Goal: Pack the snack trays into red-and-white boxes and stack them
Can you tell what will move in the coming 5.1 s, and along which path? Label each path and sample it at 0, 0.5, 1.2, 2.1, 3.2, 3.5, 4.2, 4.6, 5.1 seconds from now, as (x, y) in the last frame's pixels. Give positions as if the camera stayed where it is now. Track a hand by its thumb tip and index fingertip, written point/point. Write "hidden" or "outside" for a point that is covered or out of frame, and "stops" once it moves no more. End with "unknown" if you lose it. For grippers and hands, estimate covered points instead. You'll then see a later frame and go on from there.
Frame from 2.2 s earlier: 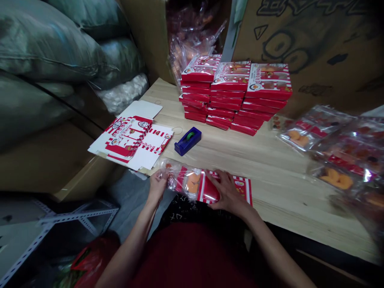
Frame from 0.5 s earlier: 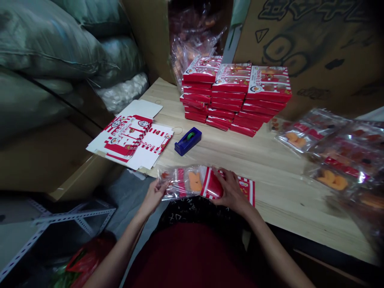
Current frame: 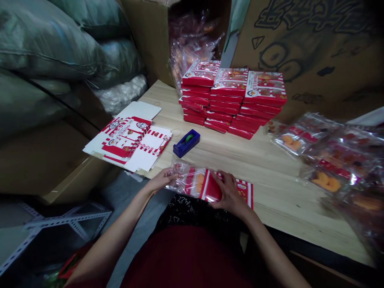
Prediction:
red-and-white snack box: (227, 190) (228, 189) (230, 180) (235, 183) (218, 213) (215, 221) (215, 223) stops
clear-wrapped snack tray: (189, 181) (199, 178) (232, 164) (236, 178) (220, 196) hidden hidden hidden hidden
left hand: (183, 178)/(183, 175) (187, 170)/(185, 162) (220, 185)/(242, 174) (225, 170)/(231, 175) (212, 188)/(216, 184) (214, 190)/(218, 184) (207, 193)/(213, 192) (211, 199)/(218, 194) (213, 197)/(219, 196)
right hand: (212, 201)/(211, 171) (212, 198)/(216, 169) (219, 189)/(268, 169) (252, 186)/(247, 180) (237, 196)/(231, 190) (236, 193)/(233, 187) (236, 204)/(232, 202) (230, 204)/(228, 202) (230, 205)/(224, 201)

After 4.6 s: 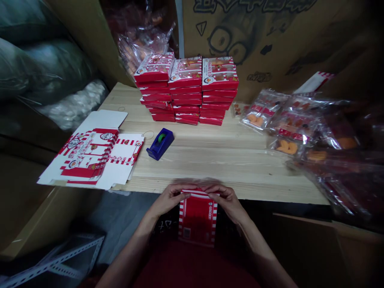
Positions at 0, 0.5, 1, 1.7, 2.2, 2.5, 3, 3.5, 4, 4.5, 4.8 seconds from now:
red-and-white snack box: (198, 218) (198, 219) (198, 216) (197, 218) (197, 219) (197, 220) (198, 217) (209, 169) (205, 168) (204, 168) (209, 167)
left hand: (191, 194)/(197, 187) (191, 192)/(198, 189) (194, 186)/(198, 186) (191, 188)/(197, 191) (189, 192)/(201, 189) (190, 200)/(200, 186) (191, 193)/(197, 188) (154, 143)/(154, 145) (150, 150)/(152, 155) (171, 161)/(173, 161) (210, 162)/(184, 142)
right hand: (209, 194)/(207, 193) (209, 194)/(203, 193) (202, 188)/(196, 184) (204, 190)/(198, 187) (206, 192)/(196, 185) (206, 203)/(198, 185) (205, 195)/(200, 190) (222, 171)/(215, 162) (218, 172)/(211, 164) (216, 173)/(209, 167) (218, 170)/(221, 157)

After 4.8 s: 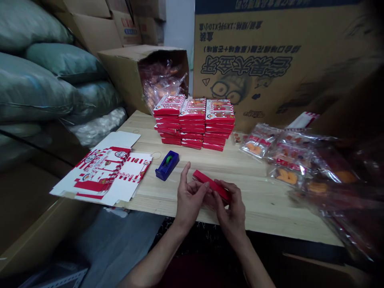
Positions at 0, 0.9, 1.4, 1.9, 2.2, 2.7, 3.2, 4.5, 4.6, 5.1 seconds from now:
red-and-white snack box: (211, 189) (223, 135) (196, 101) stops
red-and-white snack box: (102, 170) (101, 173) (103, 174) (120, 156) (189, 193) (205, 219) (210, 216) (201, 230) (201, 232) (203, 239)
left hand: (211, 184)/(189, 164) (130, 168)/(111, 159) (111, 177)/(106, 174) (104, 173)/(109, 169) (169, 192)/(165, 178) (199, 205)/(197, 199) (198, 218)/(198, 202) (187, 200)/(186, 189) (186, 199)/(187, 191) (189, 201)/(190, 201)
right hand: (218, 193)/(220, 180) (240, 154)/(236, 141) (198, 109)/(191, 108) (190, 140)/(190, 129) (192, 197)/(191, 191) (206, 222)/(205, 208) (218, 204)/(213, 202) (211, 218)/(205, 208) (210, 221)/(204, 210) (219, 209)/(216, 200)

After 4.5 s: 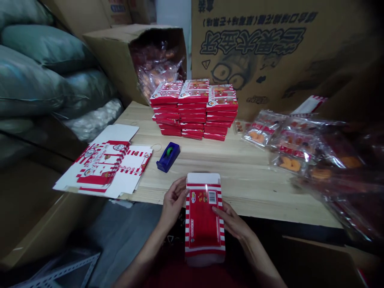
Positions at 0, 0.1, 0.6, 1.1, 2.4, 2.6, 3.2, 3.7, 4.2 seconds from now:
red-and-white snack box: (204, 218) (204, 221) (206, 227) (207, 228) (208, 231) stops
left hand: (189, 191)/(187, 180) (188, 190)/(188, 183) (191, 192)/(192, 192) (195, 190)/(193, 191) (203, 196)/(209, 194) (204, 192)/(208, 193) (203, 195)/(210, 197) (207, 198)/(208, 201) (199, 209)/(207, 194)
right hand: (214, 207)/(208, 198) (213, 210)/(206, 200) (221, 198)/(218, 189) (221, 191)/(219, 184) (216, 197)/(209, 193) (215, 194)/(209, 192) (218, 200)/(211, 195) (216, 201)/(213, 199) (222, 209)/(215, 200)

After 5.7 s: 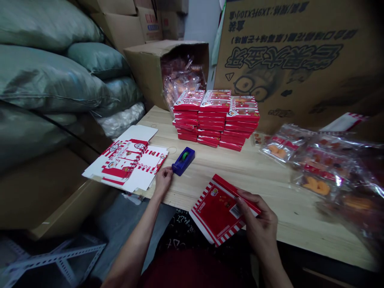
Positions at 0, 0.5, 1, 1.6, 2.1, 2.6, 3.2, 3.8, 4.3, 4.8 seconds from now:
red-and-white snack box: (222, 210) (229, 186) (234, 203) (215, 199) (208, 188) (210, 187) (206, 180) (208, 190) (214, 193) (213, 192)
clear-wrapped snack tray: (321, 174) (321, 174) (321, 174) (321, 174) (326, 164) (281, 177) (194, 201) (153, 193) (167, 201) (168, 197)
left hand: (172, 171)/(171, 175) (228, 183)/(213, 162) (227, 191)/(218, 170) (209, 186)/(212, 181) (203, 180)/(202, 172) (202, 176)/(198, 167) (182, 196)/(183, 194) (149, 201)/(142, 193) (162, 204)/(164, 199) (165, 200)/(164, 196)
right hand: (239, 200)/(239, 196) (236, 199)/(232, 188) (240, 204)/(236, 196) (245, 188)/(244, 183) (303, 168)/(336, 166) unknown

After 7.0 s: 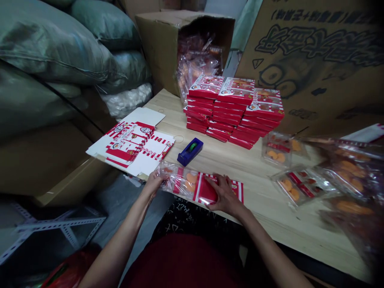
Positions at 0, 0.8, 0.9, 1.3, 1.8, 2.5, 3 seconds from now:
red-and-white snack box: (218, 191) (217, 192) (217, 193) (216, 194) (226, 191) (246, 180) (237, 184)
clear-wrapped snack tray: (178, 181) (187, 187) (189, 187) (192, 182) (213, 174) (228, 176) (238, 177)
left hand: (171, 176)/(171, 172) (184, 182)/(182, 177) (187, 184)/(184, 177) (187, 182)/(191, 176) (214, 186)/(217, 169) (251, 195)/(260, 179) (233, 187)/(231, 173)
right hand: (210, 204)/(206, 177) (208, 206)/(204, 178) (208, 207)/(205, 178) (204, 206)/(208, 177) (214, 202)/(233, 175) (239, 188)/(273, 183) (233, 192)/(269, 178)

